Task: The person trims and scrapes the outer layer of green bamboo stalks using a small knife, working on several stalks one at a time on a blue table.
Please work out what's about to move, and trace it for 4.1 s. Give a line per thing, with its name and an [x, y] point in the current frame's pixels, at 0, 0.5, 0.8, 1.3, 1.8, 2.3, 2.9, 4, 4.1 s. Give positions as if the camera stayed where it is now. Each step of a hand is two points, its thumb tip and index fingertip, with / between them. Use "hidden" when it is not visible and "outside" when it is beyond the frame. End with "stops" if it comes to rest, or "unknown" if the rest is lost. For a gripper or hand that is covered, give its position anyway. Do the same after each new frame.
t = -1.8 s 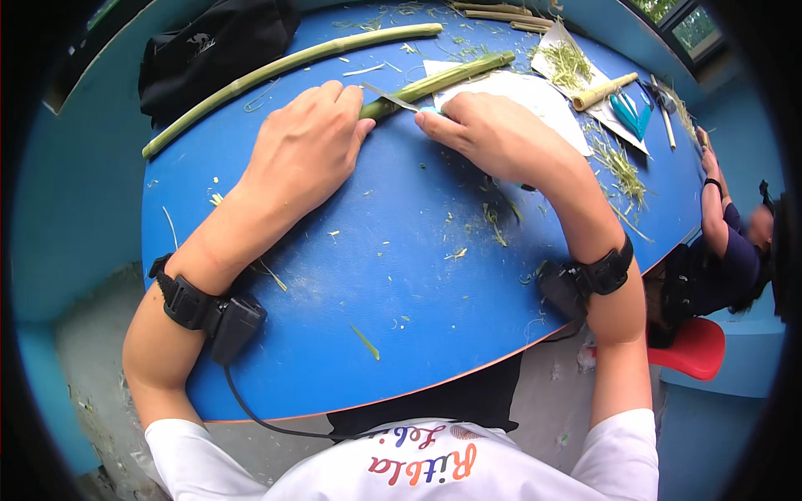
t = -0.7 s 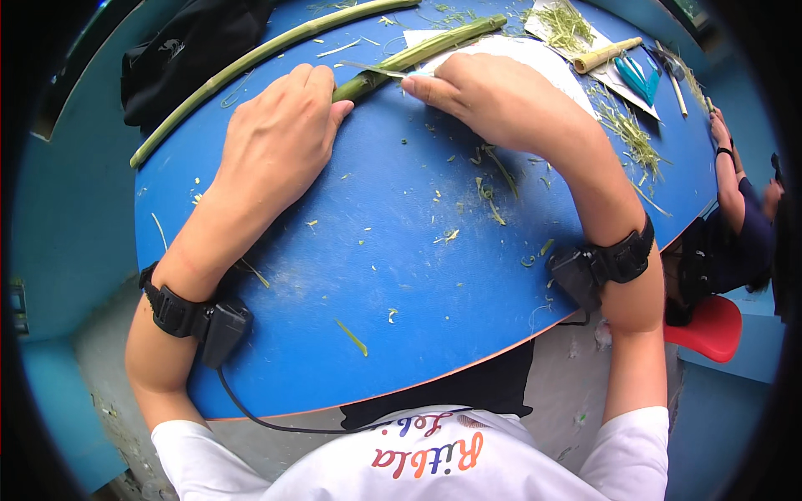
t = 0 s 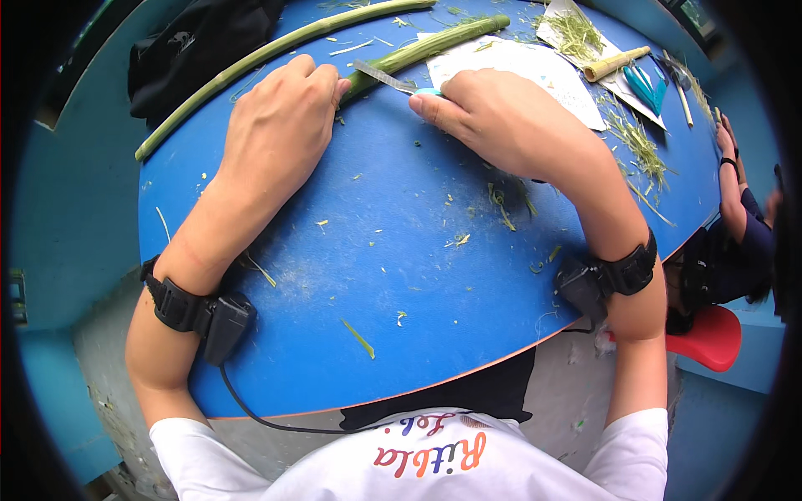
green bamboo stalk: [363, 80] [364, 78] [375, 81] [374, 85] [379, 85] [374, 86] [376, 84] [379, 89] [378, 91]
knife with teal and black handle: [424, 93] [475, 49] [480, 55] [496, 48] [493, 49] [493, 41] [483, 44] [439, 85] [438, 88]
left hand: [348, 87]/[322, 94] [347, 87]/[319, 93] [353, 96]/[328, 96] [351, 101]/[331, 96] [353, 103]/[332, 101] [353, 109]/[328, 106] [354, 105]/[331, 103] [355, 118]/[338, 107] [355, 117]/[338, 107]
right hand: [422, 102]/[476, 119] [478, 57]/[522, 91] [484, 60]/[532, 100] [488, 54]/[532, 87] [484, 57]/[514, 81] [492, 50]/[523, 73] [475, 51]/[509, 73] [440, 99]/[471, 109] [439, 100]/[472, 110]

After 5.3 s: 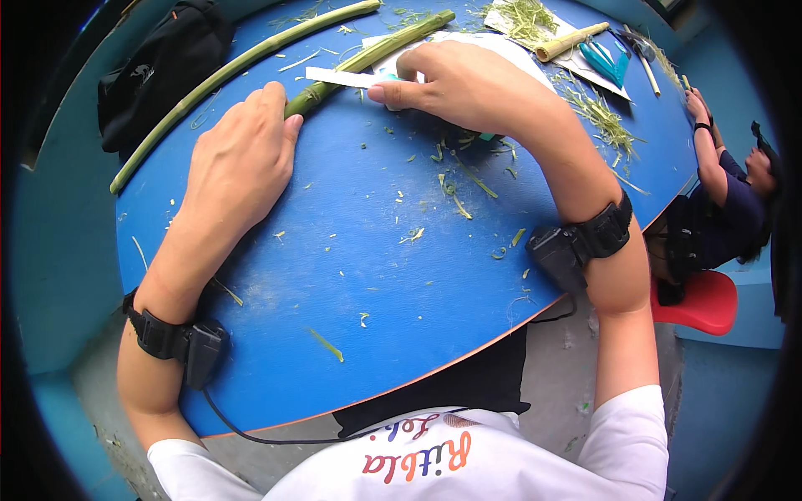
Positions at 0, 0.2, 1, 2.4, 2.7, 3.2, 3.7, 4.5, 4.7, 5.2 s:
green bamboo stalk: [313, 96] [313, 98] [322, 98] [326, 76] [324, 82] stops
knife with teal and black handle: [386, 83] [376, 87] [396, 86] [395, 66] [383, 81] [460, 30] [392, 72] [423, 40] [391, 65] [466, 33]
left hand: [297, 118]/[277, 113] [299, 119]/[276, 117] [306, 121]/[283, 120] [306, 105]/[287, 114] [307, 108]/[286, 116] [304, 110]/[283, 116] [302, 115]/[283, 120] stops
right hand: [378, 97]/[426, 94] [380, 80]/[417, 79] outside [391, 83]/[433, 83] [383, 95]/[429, 97] [449, 41]/[481, 52] [392, 83]/[429, 88] [416, 52]/[450, 66] [391, 77]/[430, 83] [451, 47]/[479, 54]

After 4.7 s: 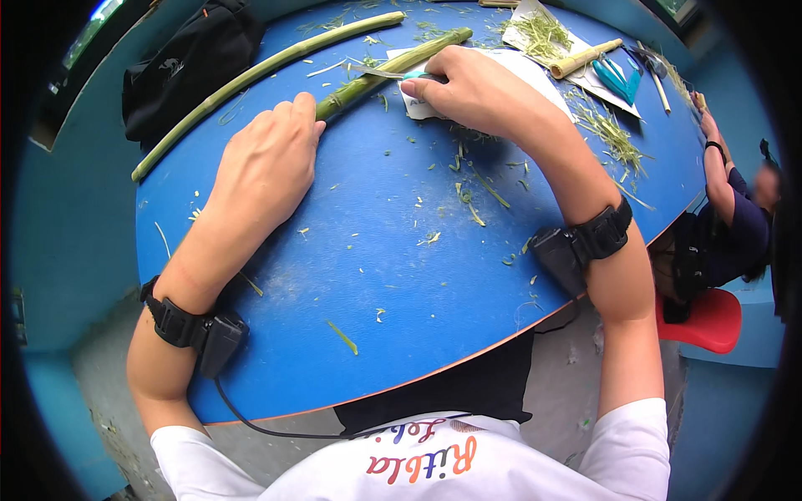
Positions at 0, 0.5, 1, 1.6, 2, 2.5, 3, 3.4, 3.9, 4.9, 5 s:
green bamboo stalk: [342, 99] [346, 95] [331, 102] [334, 106] [333, 103] [335, 102] [306, 106] [308, 108] [309, 121] [320, 124] [311, 141]
knife with teal and black handle: [411, 76] [484, 48] [438, 68] [415, 84] [448, 69] [453, 72] [423, 77] [422, 78] [420, 77] [354, 91] [339, 116]
left hand: [322, 125]/[300, 128] [325, 124]/[304, 129] [310, 131]/[293, 136] [309, 134]/[292, 138] [308, 124]/[291, 130] [317, 128]/[297, 124] [273, 137]/[266, 128] [274, 142]/[267, 124] [290, 147]/[278, 136] [309, 132]/[301, 167] [307, 144]/[293, 175]
right hand: [411, 88]/[448, 96] [469, 61]/[496, 69] [433, 79]/[461, 93] [412, 97]/[440, 97] [447, 78]/[473, 85] [449, 83]/[472, 95] [421, 91]/[448, 97] [421, 92]/[449, 97] [417, 88]/[441, 96] [350, 109]/[380, 105] [342, 126]/[372, 119]

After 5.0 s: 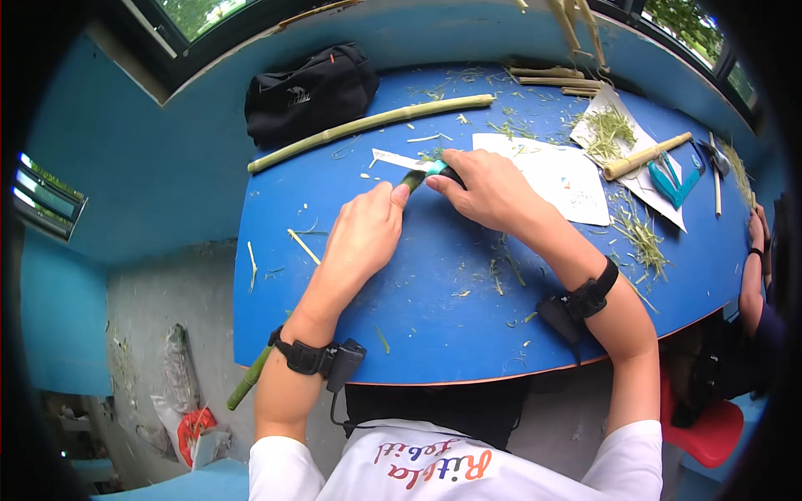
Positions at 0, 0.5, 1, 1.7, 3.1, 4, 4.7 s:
green bamboo stalk: [409, 183] [392, 184] [395, 185] [366, 278] [377, 309] [369, 305] [381, 306]
knife with teal and black handle: [435, 168] [447, 180] [461, 154] [445, 146] [465, 158] [452, 172] [468, 168]
left hand: [405, 185]/[388, 206] [403, 187]/[384, 198] [406, 190]/[381, 207] [376, 151]/[387, 180] [425, 208]/[416, 221] [425, 225]/[402, 227] [437, 226]/[409, 230]
right hand: [436, 178]/[462, 176] [446, 195]/[474, 191] [464, 172]/[491, 176] [444, 156]/[470, 160] [458, 174]/[494, 179] [445, 189]/[480, 192] [460, 176]/[498, 183]

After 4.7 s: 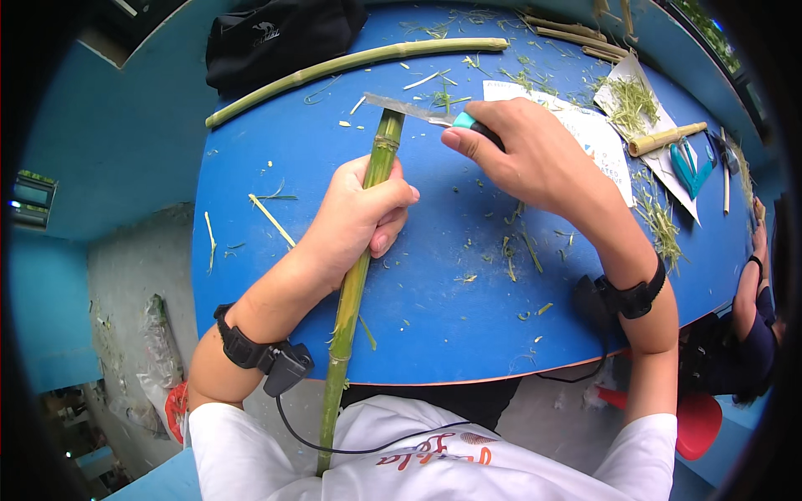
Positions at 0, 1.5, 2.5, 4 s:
green bamboo stalk: [355, 282] [352, 279] [309, 263] [353, 288]
knife with teal and black handle: [461, 121] [448, 153] [454, 131] [486, 112]
left hand: [421, 187]/[387, 191] [416, 196]/[395, 191] [346, 116]/[340, 143] [428, 217]/[390, 225]
right hand: [452, 129]/[495, 141] [460, 164]/[466, 158] [464, 148]/[467, 144] [486, 136]/[493, 135]

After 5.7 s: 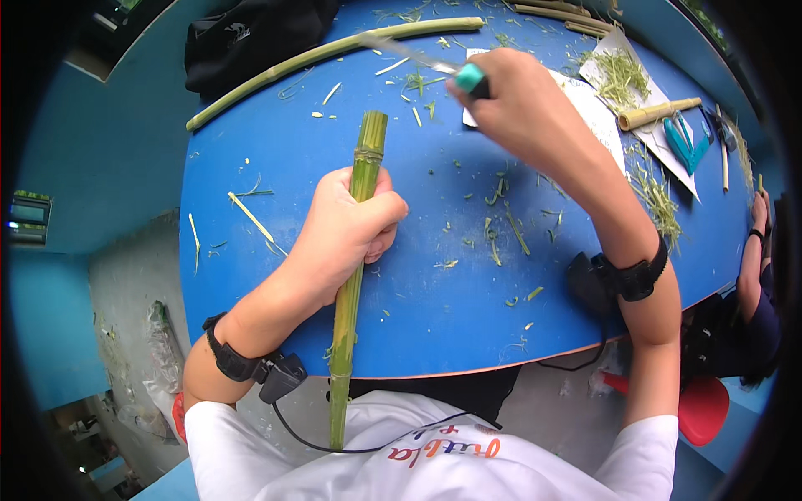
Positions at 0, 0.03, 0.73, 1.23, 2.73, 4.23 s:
green bamboo stalk: [350, 286] [348, 284] [359, 285] [355, 283] [347, 280] [389, 300]
knife with teal and black handle: [467, 78] [447, 89] [440, 143] [436, 128] [457, 118] [511, 132]
left hand: [411, 205]/[379, 209] [410, 203]/[380, 209] [411, 161]/[404, 179] [407, 162]/[392, 182] [415, 170]/[396, 166] [457, 181]/[441, 177]
right hand: [475, 98]/[479, 99] [468, 109]/[471, 108] [454, 154]/[461, 152] [458, 142]/[460, 134] [464, 140]/[469, 136] [492, 135]/[516, 139]

